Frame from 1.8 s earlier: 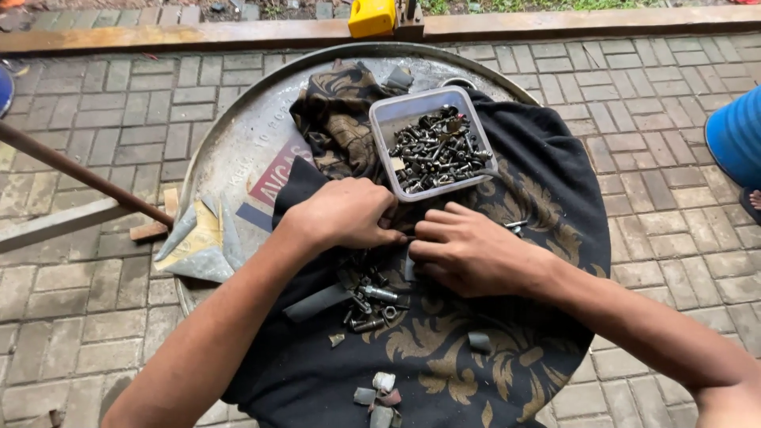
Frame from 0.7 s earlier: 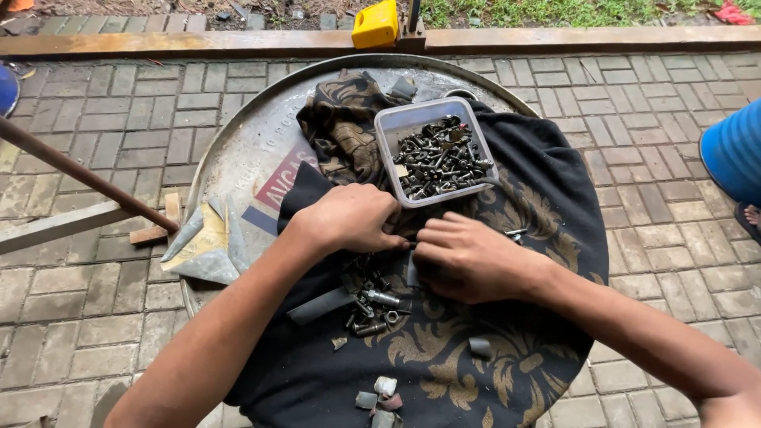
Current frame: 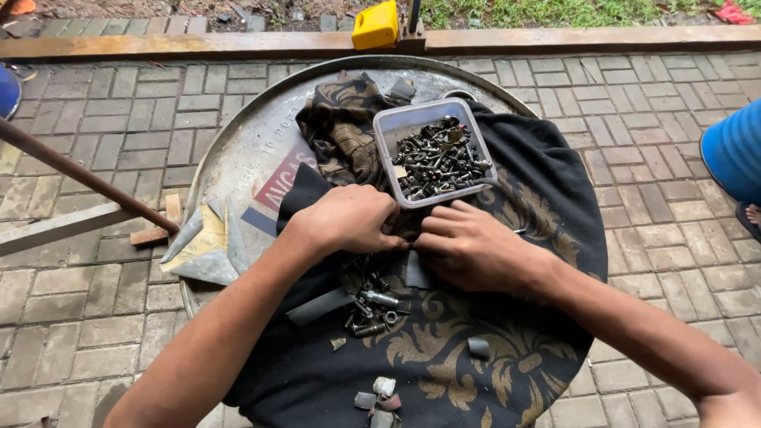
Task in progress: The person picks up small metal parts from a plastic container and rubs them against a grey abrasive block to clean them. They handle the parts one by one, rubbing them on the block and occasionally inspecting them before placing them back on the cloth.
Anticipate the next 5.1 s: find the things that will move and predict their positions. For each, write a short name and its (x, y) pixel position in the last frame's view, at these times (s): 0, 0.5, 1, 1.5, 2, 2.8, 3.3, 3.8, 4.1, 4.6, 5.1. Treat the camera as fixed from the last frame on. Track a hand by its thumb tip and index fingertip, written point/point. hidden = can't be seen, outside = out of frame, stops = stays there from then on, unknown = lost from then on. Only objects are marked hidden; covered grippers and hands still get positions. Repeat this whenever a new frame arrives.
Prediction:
right hand: (426, 261)/(425, 252) (425, 258)/(426, 248) (428, 264)/(424, 253) (428, 266)/(423, 260) (426, 268)/(427, 262) (428, 270)/(424, 263) (427, 273)/(421, 268) (423, 279)/(419, 272) (430, 273)/(425, 266) (422, 274)/(417, 270) (418, 279)/(412, 279)

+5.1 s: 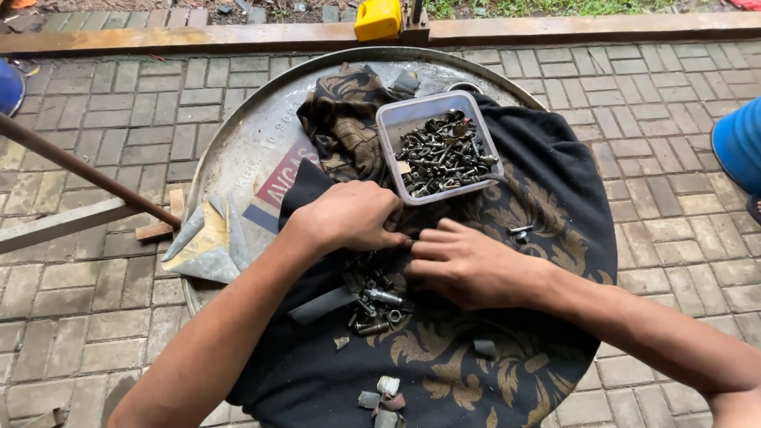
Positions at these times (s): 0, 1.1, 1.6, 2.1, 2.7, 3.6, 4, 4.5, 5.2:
small cylindrical metal part: hidden hidden hidden hidden hidden (432, 215) (442, 209) (433, 232) (424, 254)
left hand: (404, 237)/(378, 230) (403, 235)/(380, 228) (404, 236)/(379, 228) (405, 237)/(380, 230) (403, 234)/(380, 228) (402, 220)/(376, 220) (400, 216)/(374, 215) (401, 220)/(377, 221) (401, 222)/(377, 221)
right hand: (422, 277)/(415, 277) (432, 265)/(426, 262) (436, 267)/(433, 264) (440, 262)/(437, 257) (412, 241)/(439, 249) (409, 197)/(442, 221) (421, 189)/(454, 215) (409, 221)/(424, 241) (430, 257)/(424, 249)

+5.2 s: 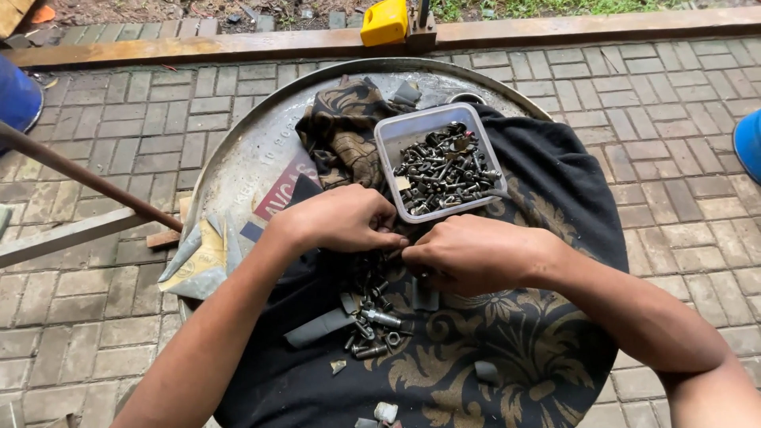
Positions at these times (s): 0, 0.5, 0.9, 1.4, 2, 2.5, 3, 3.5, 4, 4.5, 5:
right hand: (430, 278)/(423, 269) (429, 276)/(421, 267) (429, 279)/(420, 271) (434, 287)/(421, 275) (430, 289)/(418, 273) (435, 293)/(418, 281) (443, 293)/(419, 277) (445, 304)/(431, 286) (438, 304)/(426, 287) (430, 302)/(419, 282) (438, 296)/(422, 276)

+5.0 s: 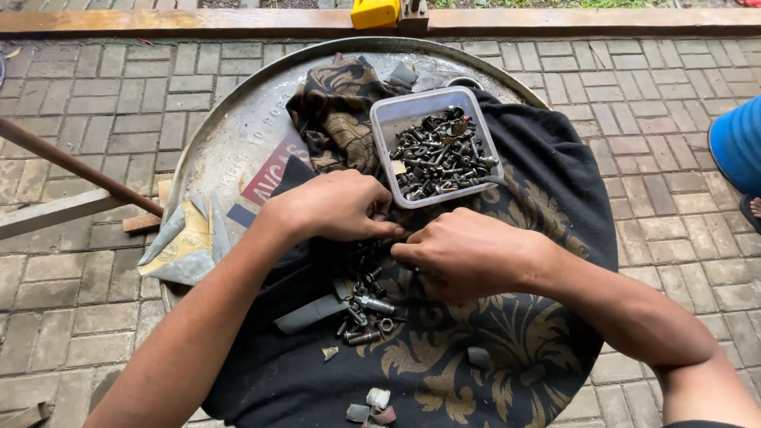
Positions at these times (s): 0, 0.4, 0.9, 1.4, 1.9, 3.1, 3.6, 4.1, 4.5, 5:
short grey abrasive strip: hidden hidden hidden hidden hidden (432, 292) (419, 277) (411, 279) (407, 277) hidden
left hand: (398, 233)/(374, 229) (398, 230)/(375, 227) (395, 231)/(374, 226) (397, 233)/(376, 227) (399, 234)/(374, 228) (427, 287)/(405, 269) (406, 252)/(397, 242) (401, 249)/(380, 239) (398, 245)/(376, 240) (400, 243)/(377, 238)
right hand: (433, 282)/(416, 261) (434, 270)/(417, 253) (430, 268)/(408, 250) (428, 291)/(405, 265) (428, 296)/(399, 271) (453, 285)/(458, 276) (441, 264)/(433, 257) (446, 277)/(429, 262) (439, 283)/(422, 266) (433, 278)/(413, 266)

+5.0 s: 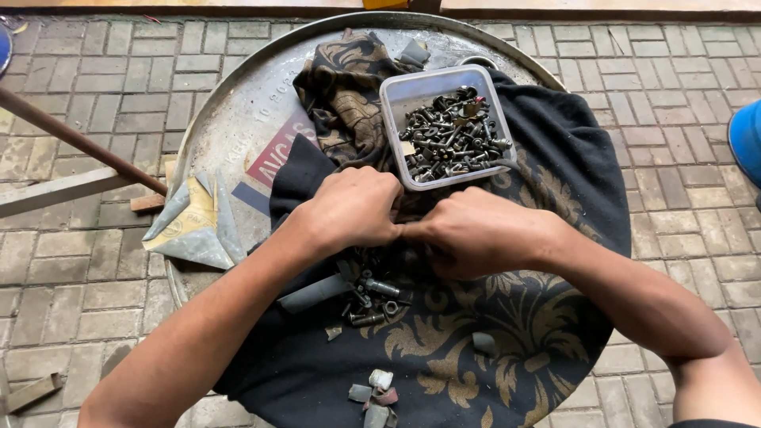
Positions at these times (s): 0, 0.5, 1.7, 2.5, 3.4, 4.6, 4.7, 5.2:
right hand: (439, 261)/(419, 248) (438, 250)/(425, 230) (440, 253)/(427, 235) (438, 255)/(427, 236) (436, 256)/(421, 235) (434, 242)/(430, 220) (435, 269)/(422, 245) (436, 274)/(423, 250)

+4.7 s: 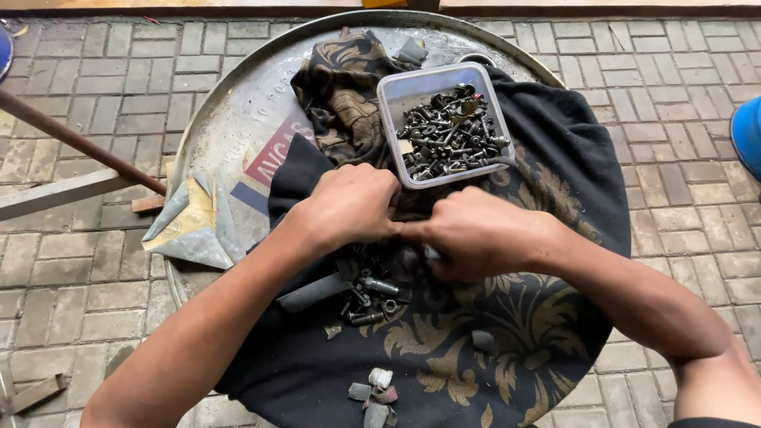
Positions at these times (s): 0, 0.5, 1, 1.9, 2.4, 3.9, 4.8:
short grey abrasive strip: hidden hidden hidden hidden hidden (427, 255) (434, 273)
left hand: (408, 222)/(376, 215) (407, 227)/(378, 219) (406, 221)/(378, 216) (400, 221)/(377, 215) (400, 221)/(379, 216) (408, 237)/(384, 212) (448, 222)/(446, 205)
right hand: (434, 268)/(421, 243) (435, 272)/(422, 248) (427, 258)/(421, 234) (425, 253)/(418, 228) (427, 242)/(423, 221) (446, 218)/(432, 209) (438, 202)/(453, 195)

